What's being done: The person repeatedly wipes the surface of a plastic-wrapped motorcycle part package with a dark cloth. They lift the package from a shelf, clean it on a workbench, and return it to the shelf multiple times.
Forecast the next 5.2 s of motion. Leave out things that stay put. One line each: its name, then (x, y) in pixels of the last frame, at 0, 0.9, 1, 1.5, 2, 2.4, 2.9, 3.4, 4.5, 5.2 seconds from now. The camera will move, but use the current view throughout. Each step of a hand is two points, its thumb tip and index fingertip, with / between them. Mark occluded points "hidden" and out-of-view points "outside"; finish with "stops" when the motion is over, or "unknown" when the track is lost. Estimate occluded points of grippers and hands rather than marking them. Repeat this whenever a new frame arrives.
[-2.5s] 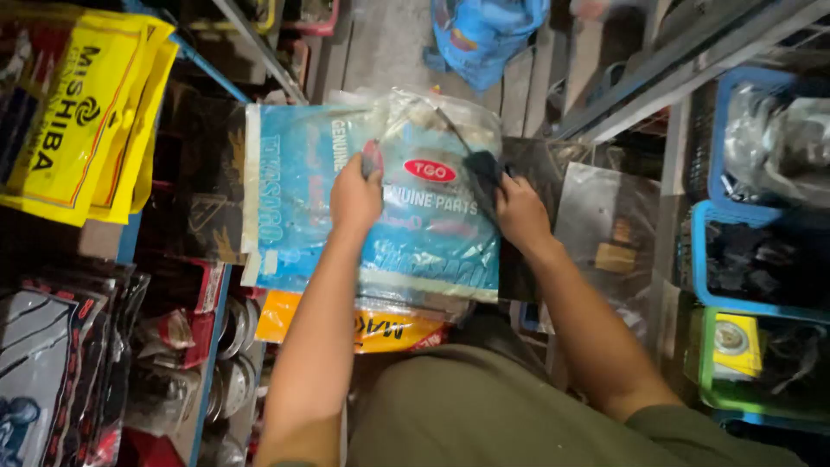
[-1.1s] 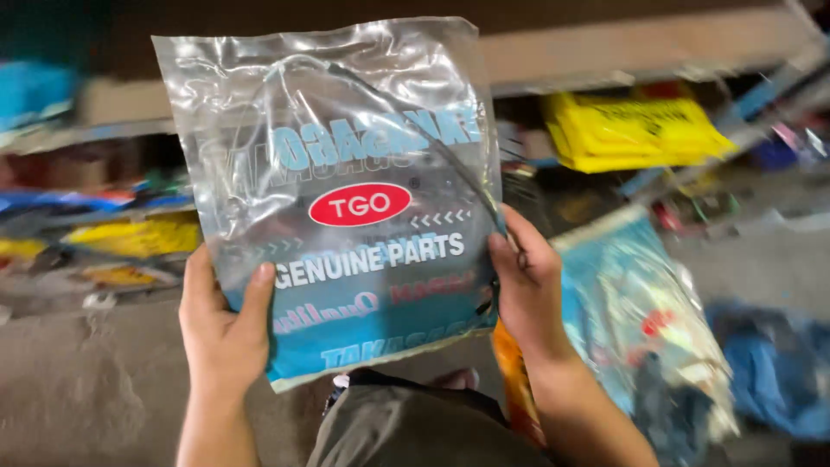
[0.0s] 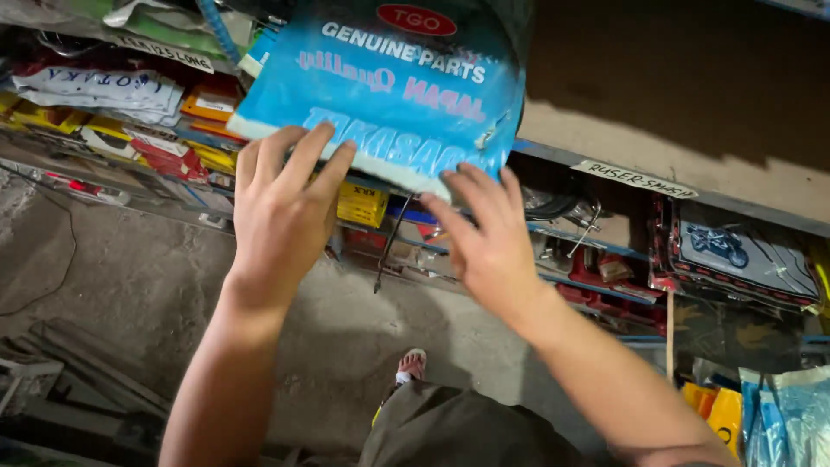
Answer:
blue and clear TGO cable package: (402, 52) (435, 52) (434, 47) hidden hidden hidden hidden hidden hidden hidden
dusty blue and clear TGO parts package: (804, 418) (804, 418) (804, 418) (804, 418) outside outside outside outside outside outside
left hand: (338, 171)/(345, 142) (395, 120)/(393, 103) (396, 144)/(394, 123) (731, 404)/(755, 389) outside outside outside outside outside outside
right hand: (447, 225)/(428, 191) (474, 156)/(455, 126) (478, 176)/(464, 145) (790, 460)/(794, 437) outside outside outside outside outside outside

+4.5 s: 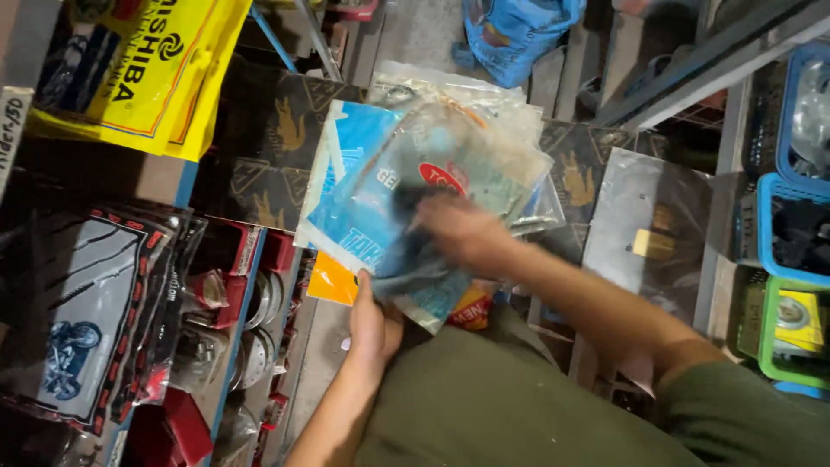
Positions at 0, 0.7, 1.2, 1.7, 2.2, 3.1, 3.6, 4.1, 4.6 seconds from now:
dusty blue and clear TGO parts package: (428, 208) (444, 204) (436, 213) (432, 229) (433, 226) (463, 190) (443, 207) (442, 203) (446, 194)
dark wiping cloth: (418, 227) (518, 177) (470, 198) (414, 222) (347, 250) (402, 242) (419, 125) (447, 90) (404, 123)
left hand: (359, 265)/(381, 257) (372, 257)/(388, 253) (386, 256)/(384, 265) (394, 274)/(389, 269) (396, 283)/(384, 272) (428, 307)/(417, 276) (425, 303)/(426, 261) (430, 287)/(428, 255) (424, 275)/(430, 254)
right hand: (438, 230)/(419, 214) (524, 197)/(524, 172) (449, 218)/(432, 185) (357, 232)/(339, 228) (357, 268)/(335, 268) (417, 259)/(392, 244) (425, 133)/(415, 111) (450, 104)/(446, 95) (428, 142)/(407, 144)

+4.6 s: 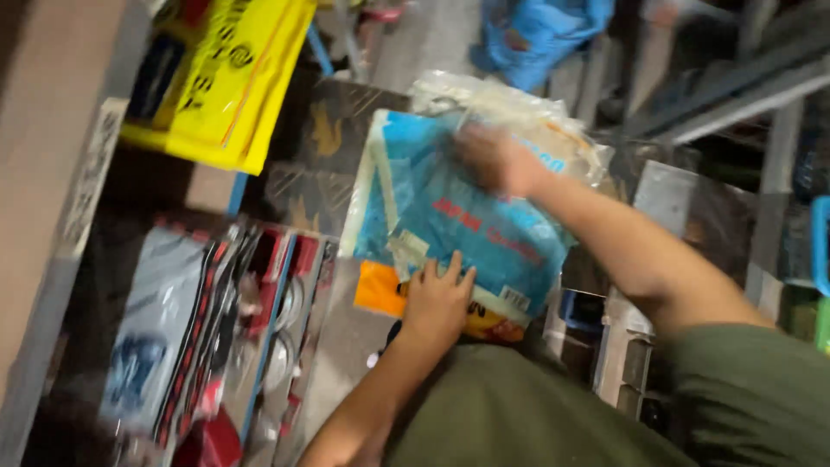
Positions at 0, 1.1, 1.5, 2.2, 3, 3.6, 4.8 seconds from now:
dusty blue and clear TGO parts package: (499, 214) (507, 204) (495, 207) (491, 215) (491, 215) (505, 206) (469, 232)
dark wiping cloth: (462, 143) (503, 124) (471, 112) (525, 148) (513, 265) (559, 142) (447, 155)
left hand: (467, 292)/(473, 271) (481, 288)/(465, 264) (479, 291)/(468, 273) (459, 309)/(439, 261) (473, 319)/(479, 280) (487, 302)/(490, 278) (421, 271)/(414, 281)
right hand: (476, 160)/(453, 161) (484, 156)/(484, 146) (461, 132)/(456, 119) (514, 185)/(505, 150) (506, 304)/(499, 271) (551, 163)/(558, 140) (447, 185)/(430, 166)

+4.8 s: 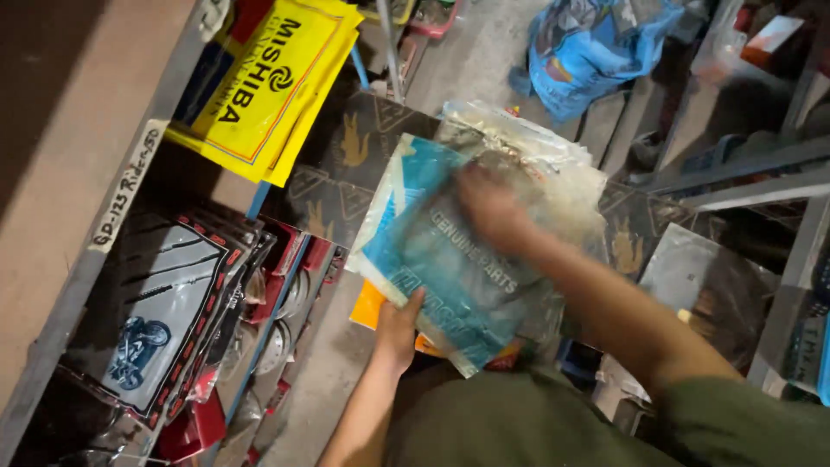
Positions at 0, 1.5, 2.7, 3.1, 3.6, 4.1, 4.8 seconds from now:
dusty blue and clear TGO parts package: (482, 253) (469, 252) (467, 264) (488, 255) (484, 241) (484, 248) (479, 251)
dark wiping cloth: (475, 174) (484, 222) (472, 148) (464, 177) (488, 282) (397, 255) (392, 259)
left hand: (429, 283)/(420, 290) (430, 305)/(417, 289) (384, 295)/(405, 307) (400, 288)/(405, 280) (415, 284)/(415, 281) (407, 299)/(410, 283) (405, 307)/(406, 290)
right hand: (469, 202)/(456, 181) (461, 263)/(467, 234) (460, 179)/(458, 149) (457, 200)/(450, 180) (484, 307)/(474, 288) (393, 288)/(377, 266) (403, 290)/(390, 278)

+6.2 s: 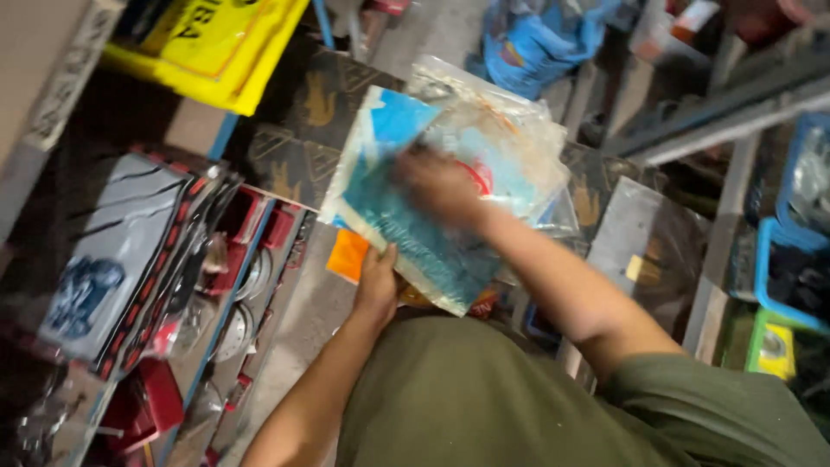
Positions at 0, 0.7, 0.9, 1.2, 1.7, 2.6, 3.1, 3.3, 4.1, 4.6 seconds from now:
dusty blue and clear TGO parts package: (454, 208) (453, 209) (453, 212) (464, 207) (481, 202) (495, 211) (489, 198) (485, 205) (503, 206) (509, 200)
dark wiping cloth: (409, 169) (413, 157) (501, 120) (420, 252) (441, 209) (460, 153) (473, 204) (556, 190) (522, 151) (509, 119)
left hand: (392, 247)/(393, 239) (397, 259)/(395, 247) (396, 260)/(394, 247) (387, 254)/(386, 246) (419, 249)/(397, 252) (483, 270)/(443, 216) (460, 253)/(451, 177) (461, 253)/(454, 176) (467, 275)/(450, 206) (504, 280)/(472, 229)
right hand: (410, 187)/(401, 169) (421, 167)/(407, 158) (486, 147)/(491, 125) (420, 276)/(409, 254) (440, 239)/(434, 220) (460, 193)/(453, 178) (458, 240)/(467, 200) (530, 215)/(539, 190) (500, 177)/(501, 155) (485, 151)/(495, 126)

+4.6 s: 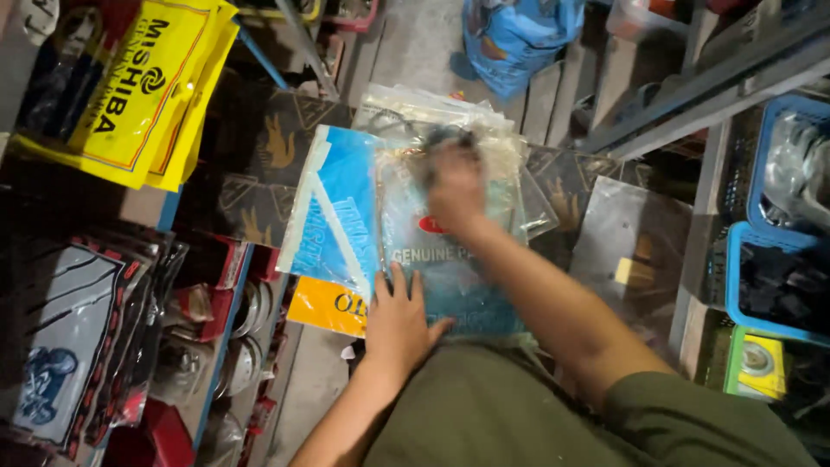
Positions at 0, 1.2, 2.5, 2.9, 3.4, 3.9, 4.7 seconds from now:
dusty blue and clear TGO parts package: (447, 240) (415, 250) (425, 247) (429, 254) (439, 248) (438, 260) (453, 261)
dark wiping cloth: (446, 147) (421, 284) (381, 153) (396, 221) (414, 206) (433, 167) (417, 171)
left hand: (449, 325)/(412, 275) (381, 308)/(371, 234) (395, 326)/(367, 261) (393, 328)/(368, 265) (400, 317)/(374, 263) (401, 326)/(381, 295) (414, 327)/(392, 299)
right hand: (427, 183)/(433, 157) (414, 305)/(406, 278) (376, 197)/(363, 164) (385, 255)/(379, 222) (410, 243)/(403, 211) (425, 204)/(418, 172) (417, 209)/(401, 180)

